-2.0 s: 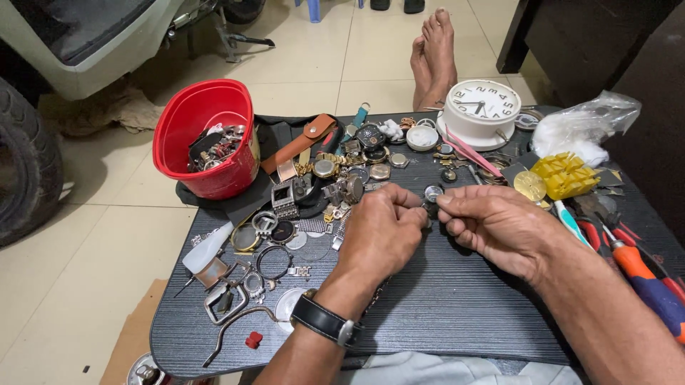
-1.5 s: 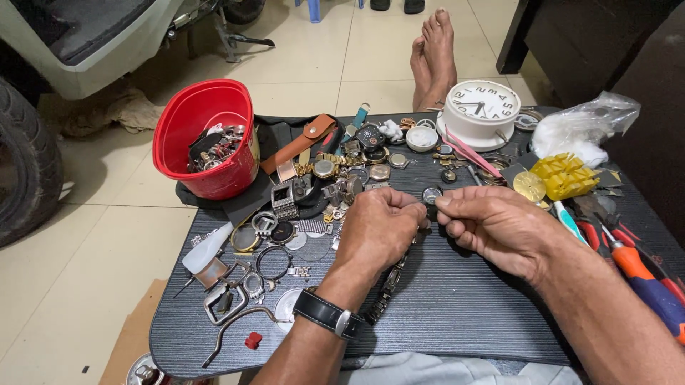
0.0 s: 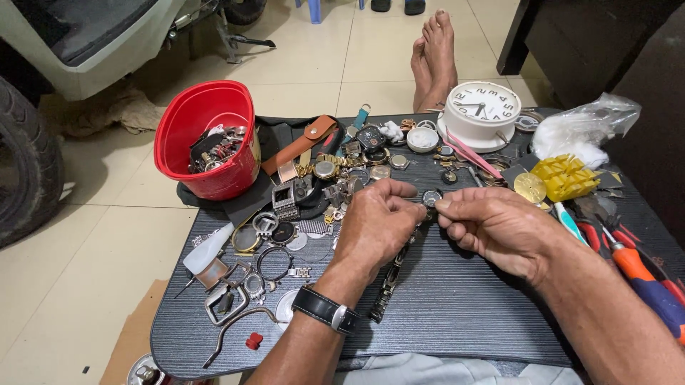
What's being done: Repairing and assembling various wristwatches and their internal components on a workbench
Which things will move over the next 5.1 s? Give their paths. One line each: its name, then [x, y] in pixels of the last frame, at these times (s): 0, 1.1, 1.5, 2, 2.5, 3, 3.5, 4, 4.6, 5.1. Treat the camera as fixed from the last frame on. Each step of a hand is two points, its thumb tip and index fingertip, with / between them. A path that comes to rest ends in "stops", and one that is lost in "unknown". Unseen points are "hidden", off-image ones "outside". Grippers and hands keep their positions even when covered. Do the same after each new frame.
left hand: [420, 215]/[412, 197] [422, 202]/[416, 196] [422, 200]/[415, 197] [418, 192]/[411, 190] [422, 199]/[416, 196] stops
right hand: [445, 205]/[441, 204] [445, 206]/[442, 208] [442, 207]/[438, 205] [440, 210]/[432, 198] [437, 213]/[451, 192] [436, 216]/[451, 194] [437, 214]/[451, 195] [451, 205]/[443, 190] [436, 216]/[446, 194] [435, 214]/[446, 195]

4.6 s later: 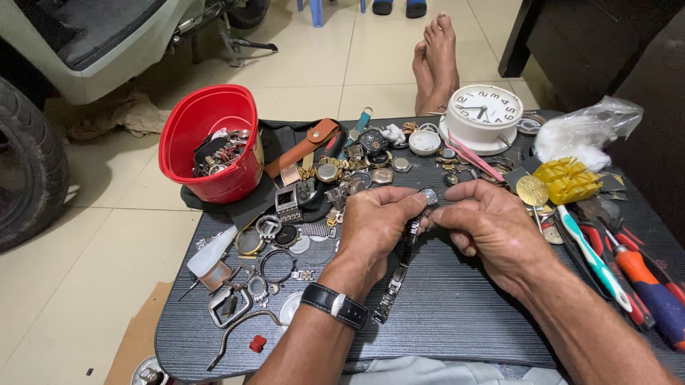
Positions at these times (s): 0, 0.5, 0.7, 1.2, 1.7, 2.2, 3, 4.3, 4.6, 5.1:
small wristwatch with metal link bracelet: [410, 241] [410, 242] [410, 241] [409, 240] [408, 242] [417, 242] [422, 210] [428, 218] stops
small watchmaker's hammer: [536, 218] [536, 218] [536, 218] [536, 218] [536, 218] [536, 218] [536, 218] [536, 218] [536, 211] [536, 202]
left hand: [423, 198]/[416, 197] [424, 200]/[419, 198] [426, 201]/[417, 198] [422, 200]/[415, 198] [421, 205]/[421, 203] [423, 203]/[424, 198] [434, 219]/[425, 204] [417, 225]/[422, 221] [412, 226]/[416, 222] [414, 227]/[415, 222]
right hand: [438, 218]/[447, 196] [437, 215]/[447, 196] [436, 218]/[448, 198] [433, 212]/[445, 198] [430, 213]/[448, 184] [442, 208]/[439, 184] [447, 206]/[445, 185] [443, 210]/[443, 204] [494, 212]/[501, 207] [550, 224]/[556, 215]

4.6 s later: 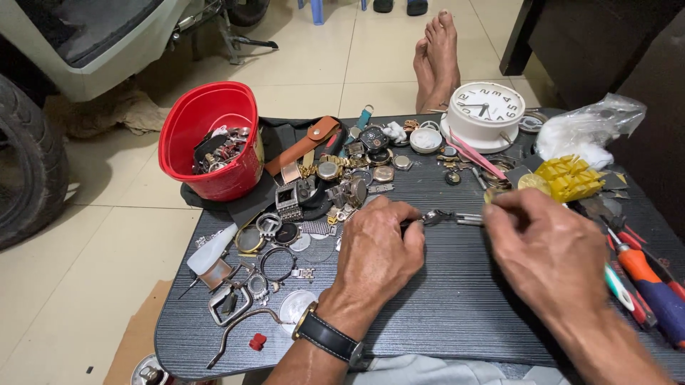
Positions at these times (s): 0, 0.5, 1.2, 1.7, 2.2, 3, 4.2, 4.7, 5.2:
small wristwatch with metal link bracelet: [426, 219] [428, 219] [424, 219] [424, 220] [426, 226] [404, 237] [435, 220] [443, 232] [444, 238]
small watchmaker's hammer: [542, 220] [539, 201] [451, 230] [453, 225] [520, 204] [549, 229] stops
left hand: [413, 226]/[417, 221] [415, 226]/[416, 221] [417, 229]/[413, 222] [421, 230]/[414, 227] [434, 232]/[418, 218] [388, 151]/[391, 168] [434, 223]/[432, 198] [428, 220]/[438, 212] [422, 229]/[440, 222]
right hand: [495, 211]/[503, 206] [552, 224]/[558, 214] [471, 255]/[465, 242] [474, 253]/[468, 238] [539, 224]/[543, 215] [402, 288]/[411, 244] [476, 215]/[474, 199] [468, 221]/[462, 203] [471, 224]/[470, 190]

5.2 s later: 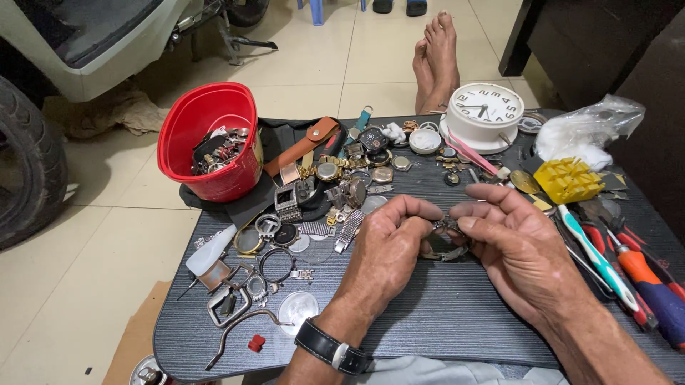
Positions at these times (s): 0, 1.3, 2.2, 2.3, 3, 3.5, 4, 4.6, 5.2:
small wristwatch with metal link bracelet: [443, 237] [438, 262] [428, 243] [418, 230] [406, 214] [408, 216] [408, 217] [411, 219] [391, 208]
small dark round watch movement: [452, 179] [452, 179] [452, 179] [452, 179] [452, 179] [452, 179] [440, 200] stops
left hand: [422, 228]/[439, 221] [443, 252]/[427, 252] [410, 245]/[413, 229] [403, 234]/[411, 229] [395, 225]/[399, 217] [397, 227]/[400, 221] [396, 228]/[400, 221] [397, 227]/[400, 222] [386, 221]/[389, 214]
right hand: [471, 223]/[470, 189] [450, 251]/[447, 203] [456, 244]/[462, 222] [462, 264]/[473, 230] [455, 239]/[487, 205] [459, 214]/[484, 178] [432, 217]/[446, 188] [429, 212]/[443, 185] [408, 191]/[405, 169]

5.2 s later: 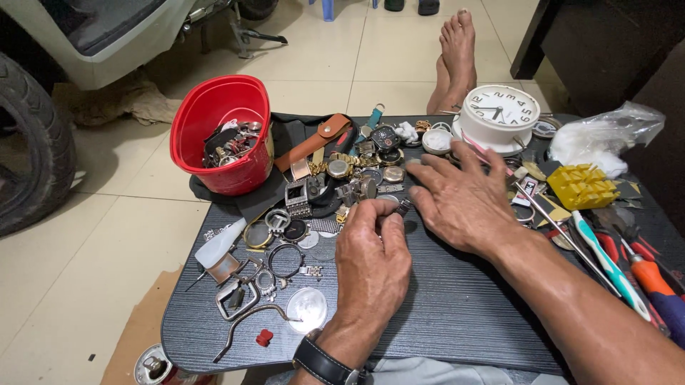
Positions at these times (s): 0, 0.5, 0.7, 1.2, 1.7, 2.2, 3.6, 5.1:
small wristwatch with metal link bracelet: [400, 207] [360, 214] [355, 213] [357, 210] [359, 208] [359, 205] [378, 200] [382, 200]
rounded square rose-gold watch case: [393, 173] [393, 173] [393, 173] [393, 173] [393, 174] [419, 169] stops
octagonal silver watch case: [423, 164] [434, 165] [439, 166] stops
left hand: [395, 220]/[398, 213] [369, 212]/[367, 203] [356, 209]/[354, 200] [362, 209]/[358, 198] [367, 211]/[366, 201] [363, 209]/[363, 199] [377, 209]/[377, 202] [381, 210]/[382, 204]
right hand: [416, 190]/[413, 168] [402, 213]/[396, 188] [405, 224]/[408, 198] [398, 228]/[409, 197] [394, 181]/[402, 163] [439, 166]/[443, 152] [456, 236]/[468, 204] [454, 186]/[466, 199]

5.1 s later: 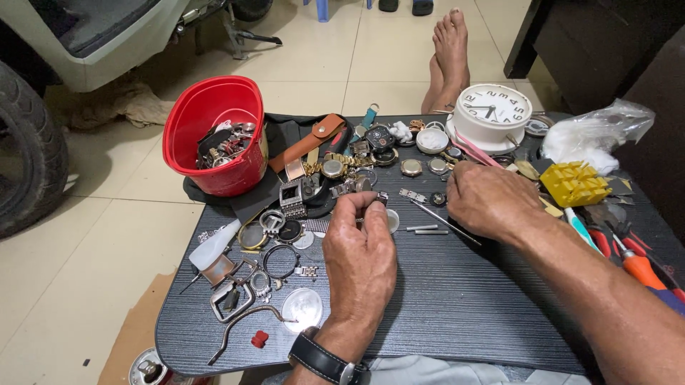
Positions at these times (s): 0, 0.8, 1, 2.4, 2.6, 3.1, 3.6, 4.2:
small wristwatch with metal link bracelet: [379, 199] [382, 200] [384, 200] [410, 207] [420, 206] [433, 216] [425, 209] [428, 234]
left hand: [378, 209]/[379, 203] [380, 209]/[381, 203] [381, 209]/[383, 205] [405, 216]/[404, 210] [415, 215]/[416, 209] [423, 223]/[426, 214] [421, 217]/[422, 199] [414, 188]/[404, 188]
right hand: [451, 185]/[463, 198] [476, 215]/[482, 218] [461, 242]/[466, 239] [464, 246]/[456, 240] [459, 239]/[454, 222] [445, 231]/[442, 206] [442, 210]/[440, 240] [429, 233]/[421, 253]

